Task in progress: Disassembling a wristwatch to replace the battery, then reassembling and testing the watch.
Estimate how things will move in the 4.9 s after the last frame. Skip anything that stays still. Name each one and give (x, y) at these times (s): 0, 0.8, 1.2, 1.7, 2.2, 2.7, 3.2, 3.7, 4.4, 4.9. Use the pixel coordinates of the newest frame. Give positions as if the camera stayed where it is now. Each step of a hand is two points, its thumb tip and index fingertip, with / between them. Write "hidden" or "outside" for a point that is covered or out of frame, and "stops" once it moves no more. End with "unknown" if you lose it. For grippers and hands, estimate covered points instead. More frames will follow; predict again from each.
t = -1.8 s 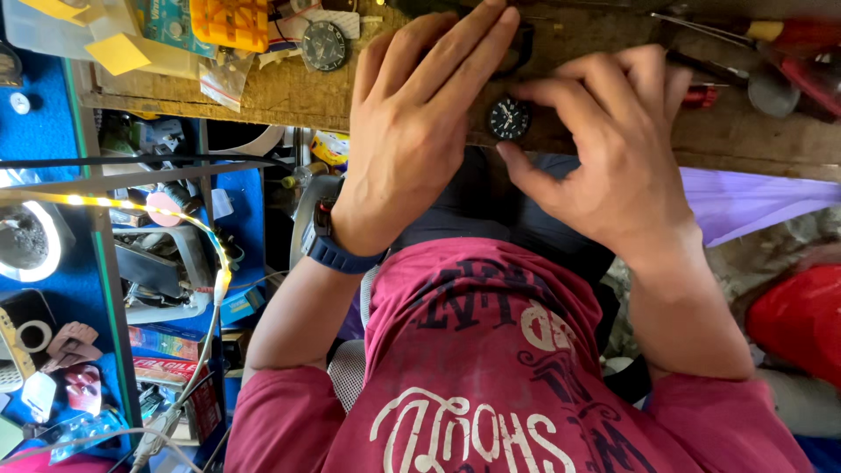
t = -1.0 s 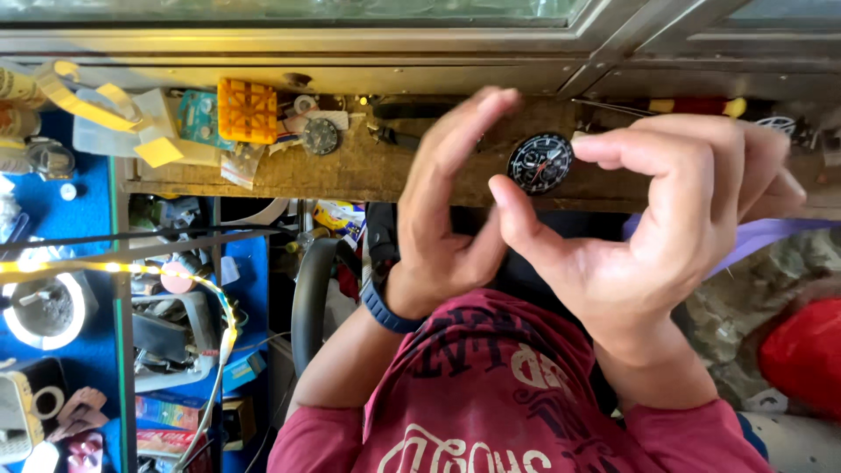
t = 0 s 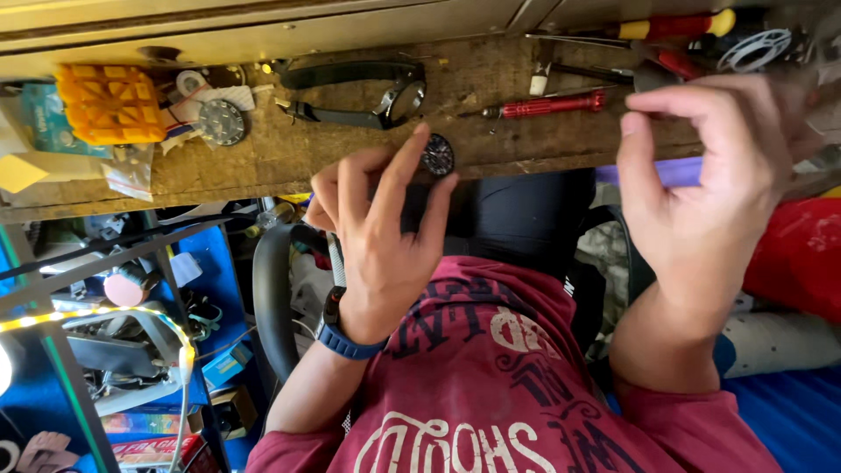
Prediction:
short thin metal pin tool: hidden hidden (591, 73) (552, 153) (496, 165) (458, 165) stops
left hand: (449, 175)/(424, 129) (430, 190)/(400, 139) (433, 184)/(409, 145) (434, 183)/(411, 143) (433, 180)/(415, 144) (428, 174)/(425, 147) (429, 173)/(429, 148) (431, 174)/(433, 149) (428, 171)/(433, 149) (428, 170)/(427, 145)
right hand: (642, 104)/(643, 106) (607, 83)/(616, 86) (650, 73)/(641, 77) (563, 140)/(582, 145) (505, 165)/(528, 162) (471, 161)/(472, 166) stops

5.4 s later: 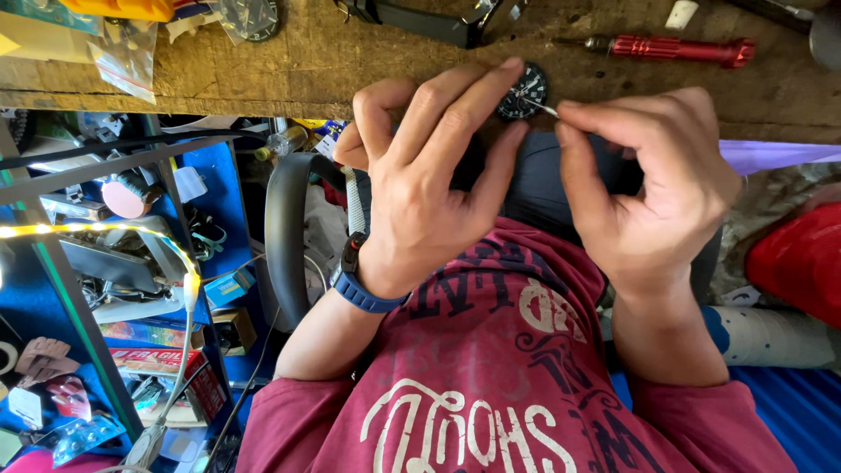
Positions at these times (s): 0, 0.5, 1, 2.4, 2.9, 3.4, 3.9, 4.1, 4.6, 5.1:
black watch dial with movement: (522, 91) (520, 93) (549, 116) (585, 141) (590, 143) (592, 123) (597, 123) (599, 124) (596, 124) (592, 128)
short thin metal pin tool: (553, 112) (685, 83) (686, 75) (706, 74) (739, 85) stops
left hand: (517, 118)/(518, 70) (532, 121)/(515, 64) (558, 142)/(531, 83) (587, 165)/(570, 103) (596, 167)/(587, 108) (600, 153)/(584, 85) (577, 143)/(601, 88) (586, 142)/(608, 92) (585, 142)/(604, 92) (591, 169)/(588, 74)
right hand: (570, 110)/(570, 114) (706, 72)/(704, 88) (704, 71)/(694, 78) (693, 82)/(686, 86) (622, 152)/(631, 152) (624, 131)/(644, 141) (613, 146)/(625, 104) (617, 144)/(627, 112) (616, 142)/(623, 122) (626, 143)/(623, 114)

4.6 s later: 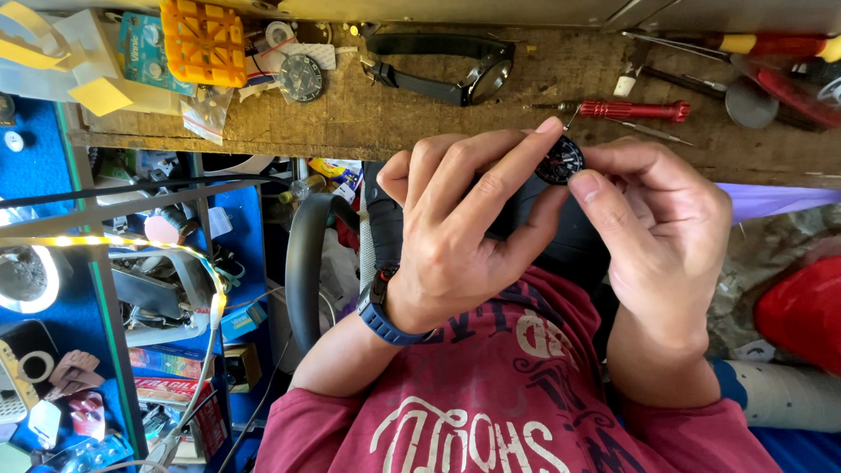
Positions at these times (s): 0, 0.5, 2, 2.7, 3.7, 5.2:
black watch dial with movement: (559, 159) (548, 157) (559, 166) (561, 167) (568, 173) (585, 180)
left hand: (548, 170)/(553, 132) (551, 188)/(541, 121) (551, 187)/(561, 145) (555, 190)/(565, 153) (568, 195)/(579, 161) (567, 201)/(591, 157)
right hand: (579, 175)/(584, 160) (582, 173)/(579, 153) (586, 158)/(606, 153) (587, 157)/(603, 155) (579, 174)/(605, 174) (587, 173)/(605, 179)

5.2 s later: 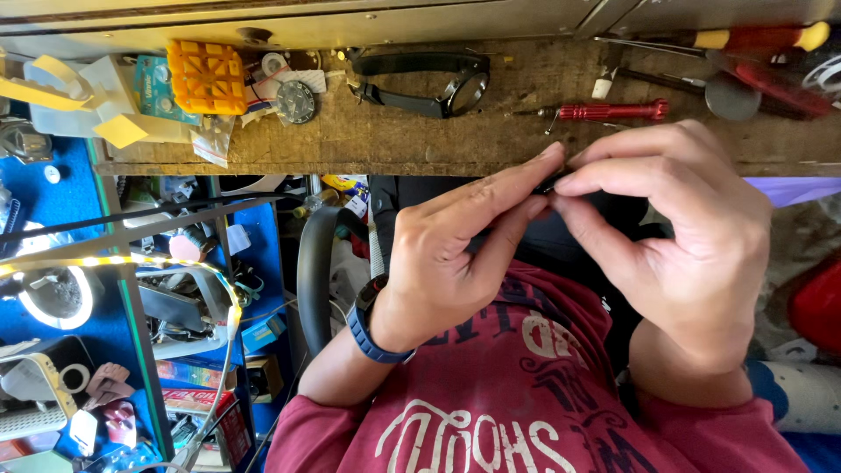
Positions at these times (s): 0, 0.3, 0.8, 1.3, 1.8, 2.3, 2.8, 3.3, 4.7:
black watch dial with movement: (551, 183) (553, 186) (551, 178) (517, 164) (478, 165) (477, 159) (475, 167) (482, 166) (500, 222)
long dark metal file: (666, 81) (666, 81) (666, 81) (666, 81) (666, 81) (666, 81) (666, 81) (654, 89) (617, 130)
left hand: (536, 204)/(553, 160) (537, 209)/(555, 168) (534, 199)/(554, 162) (505, 184)/(521, 154) (477, 173)/(487, 151) (474, 168)/(487, 146) (474, 176)/(484, 151) (482, 176)/(493, 149) (494, 243)/(507, 198)
right hand: (554, 176)/(568, 181) (557, 174)/(570, 186) (558, 176)/(570, 180) (606, 137)/(621, 133) (630, 123)/(642, 123) (668, 128)/(681, 127) (693, 72)/(704, 70) (701, 63)/(712, 61) (591, 258)/(596, 235)

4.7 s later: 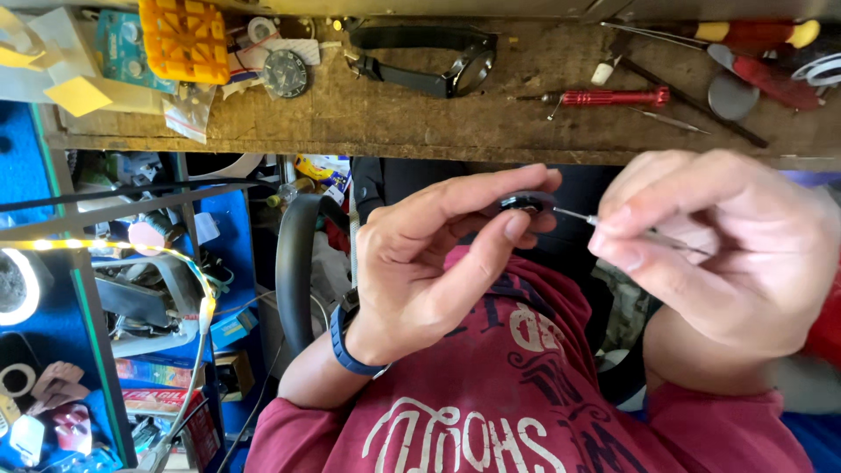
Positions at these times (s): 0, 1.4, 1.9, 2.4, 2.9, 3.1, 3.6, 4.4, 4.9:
black watch dial with movement: (527, 202) (528, 221) (532, 222) (531, 223) (535, 215) (534, 212) (539, 215) (545, 214) (538, 212)
silver double-ended spring bar tool: (631, 231) (650, 222) (656, 213) (653, 212) (668, 210) (660, 216) (661, 202) (668, 210) (665, 202)
left hand: (519, 225)/(535, 177) (525, 230)/(545, 200) (537, 236)/(552, 204) (533, 238)/(550, 205) (536, 237)/(550, 195) (534, 232)/(547, 189) (537, 234)/(557, 197) (541, 232)/(560, 196) (539, 234)/(559, 190)
right hand: (612, 242)/(621, 219) (628, 222)/(581, 217) (630, 220)/(583, 215) (637, 217)/(576, 204) (637, 208)/(589, 206) (625, 213)/(580, 204) (639, 206)/(580, 207) (622, 211)/(581, 206) (626, 205)/(580, 203)

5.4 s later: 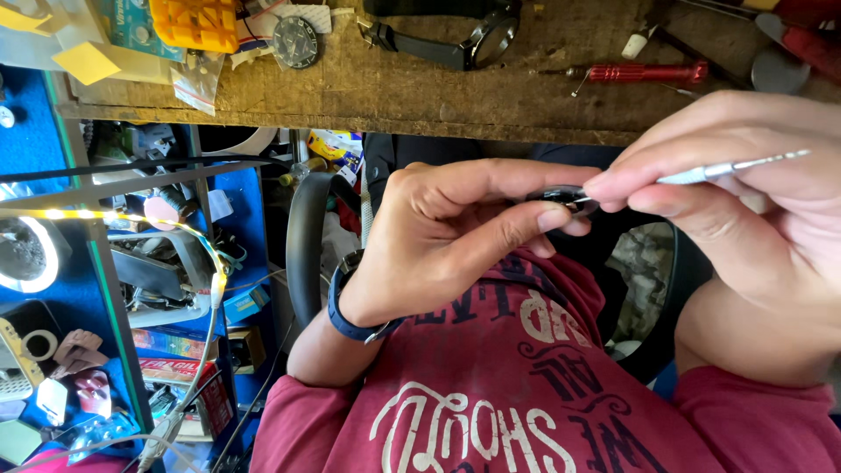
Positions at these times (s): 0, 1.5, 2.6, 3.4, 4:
black watch dial with movement: (564, 198) (570, 153) (481, 106) (471, 99) (471, 91)
silver double-ended spring bar tool: (694, 176) (689, 182) (616, 138) (624, 141) hidden
left hand: (559, 214)/(588, 178) (559, 188)/(578, 118) (458, 132)/(482, 97) (454, 118)/(473, 81) (467, 140)/(508, 75)
right hand: (646, 184)/(602, 184) (599, 144)/(606, 132) (568, 93)/(576, 108) (576, 113)/(574, 106) (571, 102)/(581, 96)

